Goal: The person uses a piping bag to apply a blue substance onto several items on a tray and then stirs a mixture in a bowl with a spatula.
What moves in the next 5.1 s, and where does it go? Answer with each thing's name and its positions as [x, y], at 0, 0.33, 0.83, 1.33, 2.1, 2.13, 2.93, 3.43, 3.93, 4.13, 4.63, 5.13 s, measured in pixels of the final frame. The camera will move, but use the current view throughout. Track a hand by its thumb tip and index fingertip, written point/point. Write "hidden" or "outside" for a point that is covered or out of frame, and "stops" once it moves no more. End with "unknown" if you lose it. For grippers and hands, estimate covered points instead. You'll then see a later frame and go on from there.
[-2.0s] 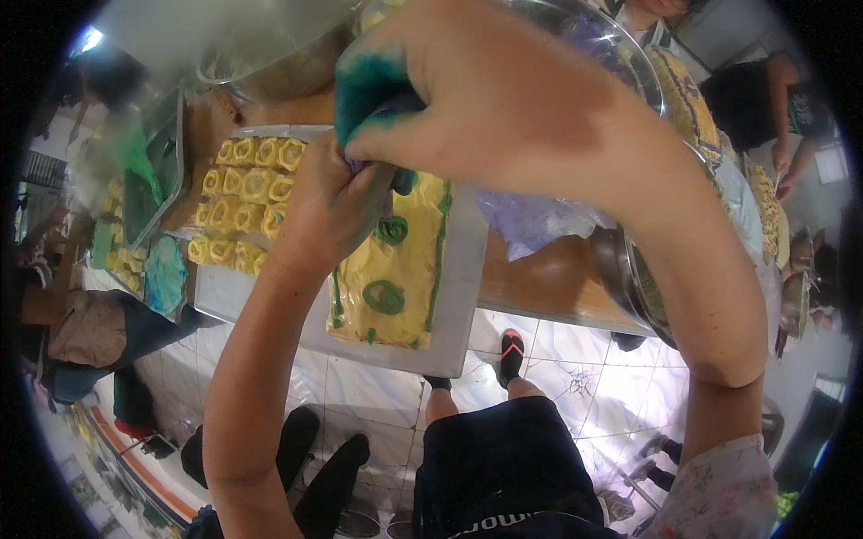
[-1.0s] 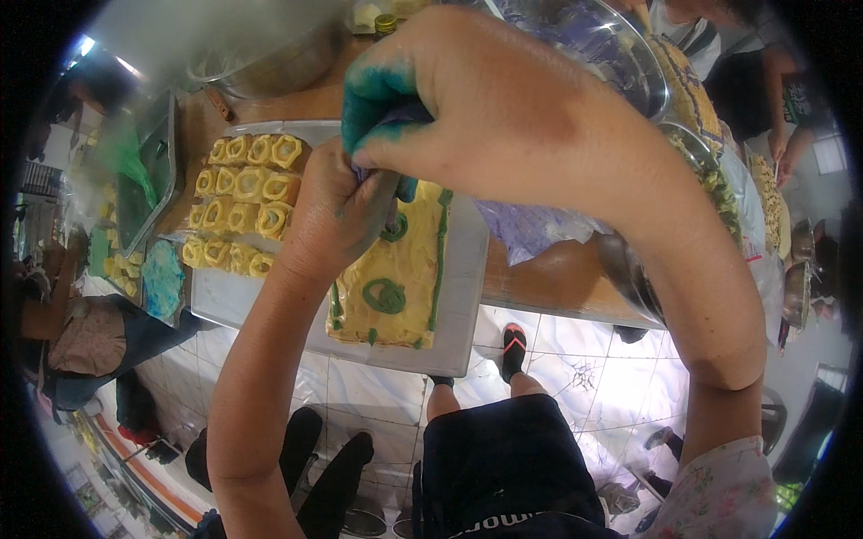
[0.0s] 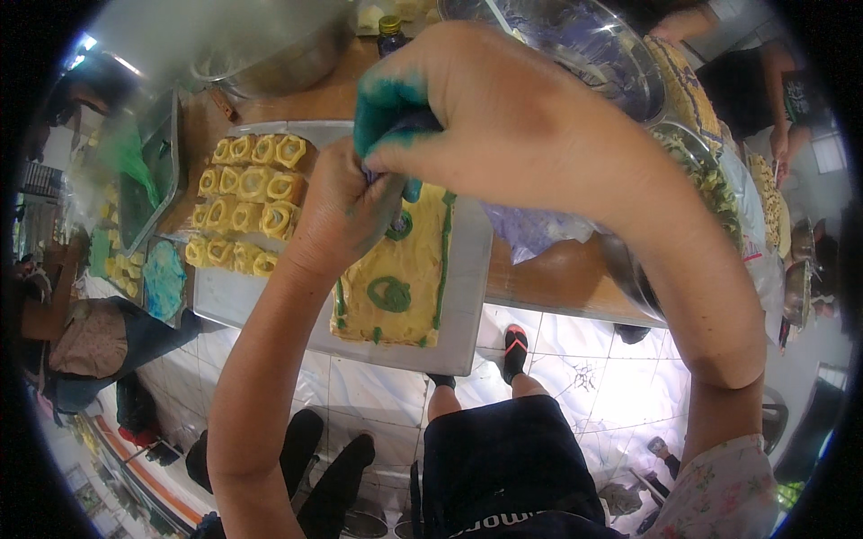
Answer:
purple icing piping bag: [411, 125] [411, 131] [412, 137] [407, 130] [435, 179] [433, 190] [399, 253] [400, 263] [392, 257] [395, 261] [400, 264] [400, 255]
left hand: [403, 160]/[402, 173] [401, 168]/[400, 174] [401, 173]/[401, 166] [400, 172]/[402, 170] [419, 226]/[411, 213] [418, 238]/[412, 224] [408, 266]/[401, 247] [421, 279]/[406, 253] [409, 263]/[404, 249] stops
right hand: [392, 144]/[398, 119] [395, 151]/[398, 132] [397, 155]/[400, 136] [398, 155]/[396, 123] [421, 231]/[420, 197] [409, 240]/[409, 206] [386, 282]/[387, 264] [374, 311]/[365, 296] [370, 306]/[373, 293] [368, 317]/[365, 300] [388, 295]/[388, 272] [386, 290]/[376, 272]

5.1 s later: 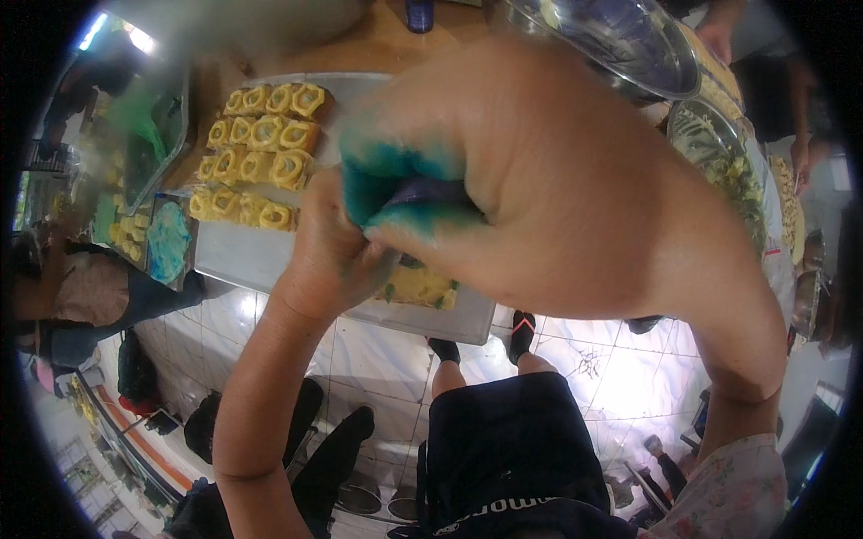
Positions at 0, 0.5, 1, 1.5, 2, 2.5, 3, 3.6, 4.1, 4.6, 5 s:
purple icing piping bag: [425, 193] [435, 145] [391, 51] outside [529, 12] [693, 250] [821, 367] [804, 301] [780, 301] [774, 311] [787, 332]
left hand: [431, 213]/[425, 196] [425, 184]/[416, 174] [465, 50]/[426, 94] [639, 8]/[515, 24] [615, 29]/[524, 44] [784, 337]/[745, 326] [815, 409]/[836, 339] unknown
right hand: [410, 225]/[400, 201] [402, 135]/[411, 119] outside outside outside [829, 296]/[814, 243] unknown

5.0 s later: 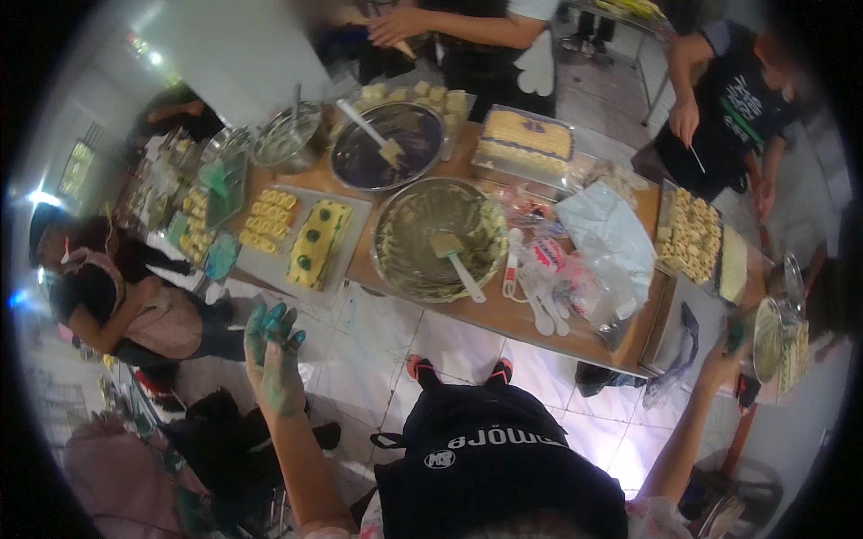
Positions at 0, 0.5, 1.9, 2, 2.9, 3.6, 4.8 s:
left hand: [272, 343]/[260, 309] [220, 351]/[213, 344] [279, 387]/[257, 383] [281, 387]/[262, 385] [260, 356]/[261, 356] [268, 360]/[269, 363] [271, 383]/[269, 383]
right hand: [725, 332]/[735, 325] [672, 319]/[693, 312] [416, 252]/[436, 227] [401, 253]/[421, 229] [273, 240]/[283, 224] [288, 233]/[299, 217] [278, 243]/[287, 224]

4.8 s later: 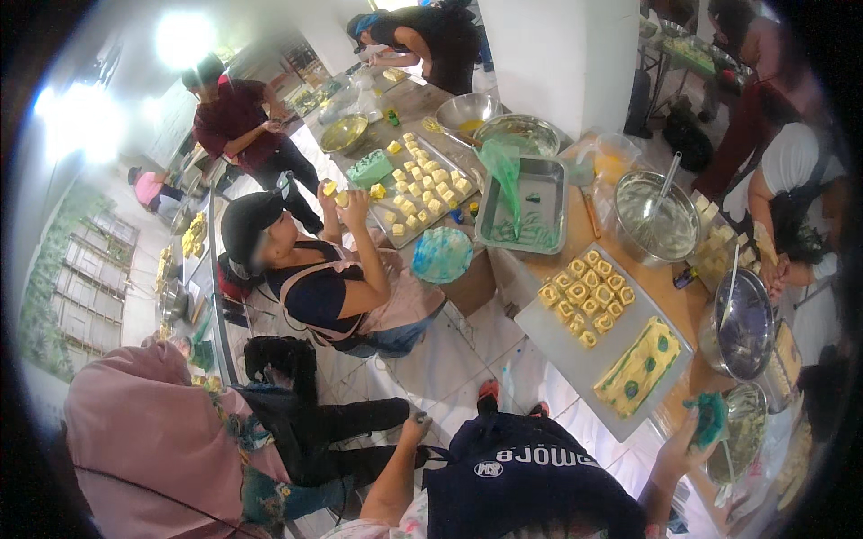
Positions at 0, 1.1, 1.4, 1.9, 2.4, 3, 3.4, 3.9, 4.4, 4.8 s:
left hand: [430, 420]/[423, 414] [436, 400]/[430, 393] [426, 409]/[420, 402] [429, 408]/[422, 403] [438, 393]/[436, 384] [411, 359]/[409, 354] [418, 245]/[410, 234] [659, 393]/[668, 376] [703, 401]/[696, 384] [711, 396]/[702, 377]
right hand: [693, 414]/[710, 402] [704, 452]/[724, 444] [706, 445]/[725, 435] [709, 449]/[725, 437] [701, 459]/[719, 452] [630, 440]/[644, 428] [662, 483]/[674, 479] [728, 495]/[738, 488] [728, 468]/[728, 464] [743, 453]/[744, 448]

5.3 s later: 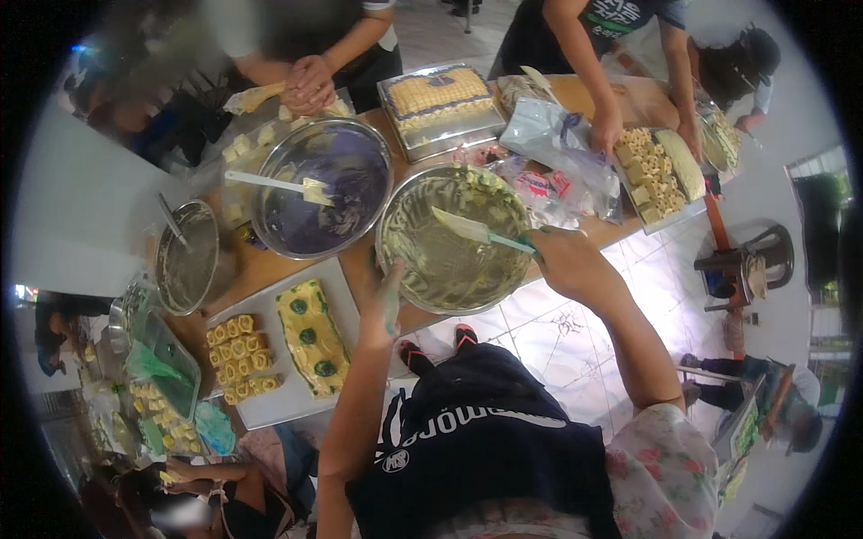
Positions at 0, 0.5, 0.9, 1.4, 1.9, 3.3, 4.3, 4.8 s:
steel bowl of yellow cream: [454, 239] [454, 240] [461, 242] [475, 264] [485, 270] [491, 267] [503, 268] [513, 270]
spatula with pale teal handle: [492, 237] [514, 248] [534, 243] [542, 257] [510, 223] [528, 211] [525, 280] [529, 294]
left hand: [403, 263]/[386, 258] [409, 265]/[393, 253] [409, 266]/[394, 252] [414, 283]/[391, 253] [428, 289]/[412, 250] [423, 282]/[406, 245] [439, 285]/[424, 245] [453, 285]/[449, 242]
right hand: [542, 255]/[532, 239] [545, 285]/[538, 271] [561, 286]/[556, 271] [586, 288]/[581, 273] [533, 244]/[525, 231] [567, 229]/[545, 209] [562, 297]/[541, 273] [564, 310]/[544, 292]

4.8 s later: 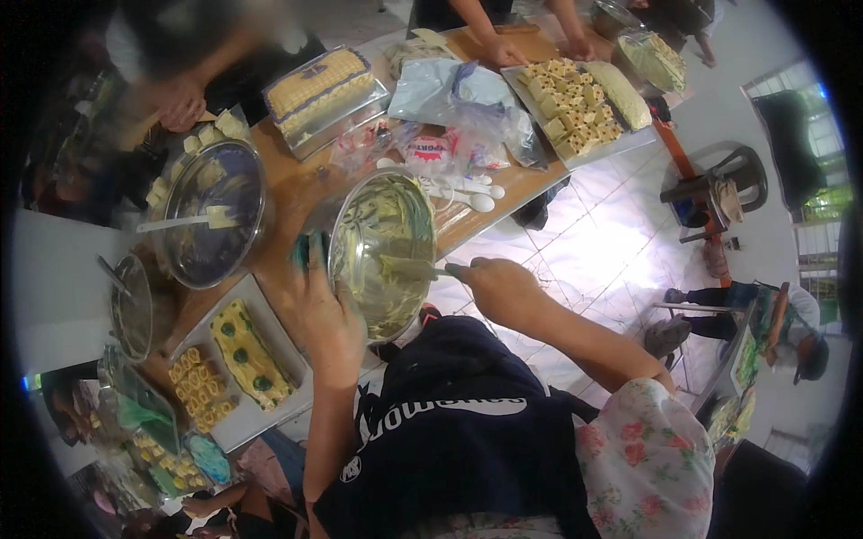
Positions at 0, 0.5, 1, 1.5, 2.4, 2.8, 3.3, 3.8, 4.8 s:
steel bowl of yellow cream: [375, 256] [383, 256] [383, 261] [380, 258] [360, 243] [347, 264] [356, 258] [351, 266] [341, 271]
spatula with pale teal handle: [434, 271] [437, 250] [453, 218] [435, 257] [448, 215] [408, 218] [399, 253] [381, 259] [383, 315]
left hand: [332, 283]/[313, 240] [340, 281]/[325, 233] [339, 287]/[326, 236] [331, 287]/[318, 236] [293, 262]/[286, 228] [298, 236]/[298, 202] [320, 217]/[328, 183] [319, 232]/[330, 201] [299, 240]/[309, 202]
right hand: [480, 280]/[453, 264] [487, 267]/[455, 244] [492, 248]/[466, 221] [471, 273]/[457, 260] [496, 226]/[464, 208] [449, 217]/[432, 209] [436, 234]/[435, 230] [410, 246]/[407, 243] [426, 284]/[420, 287]

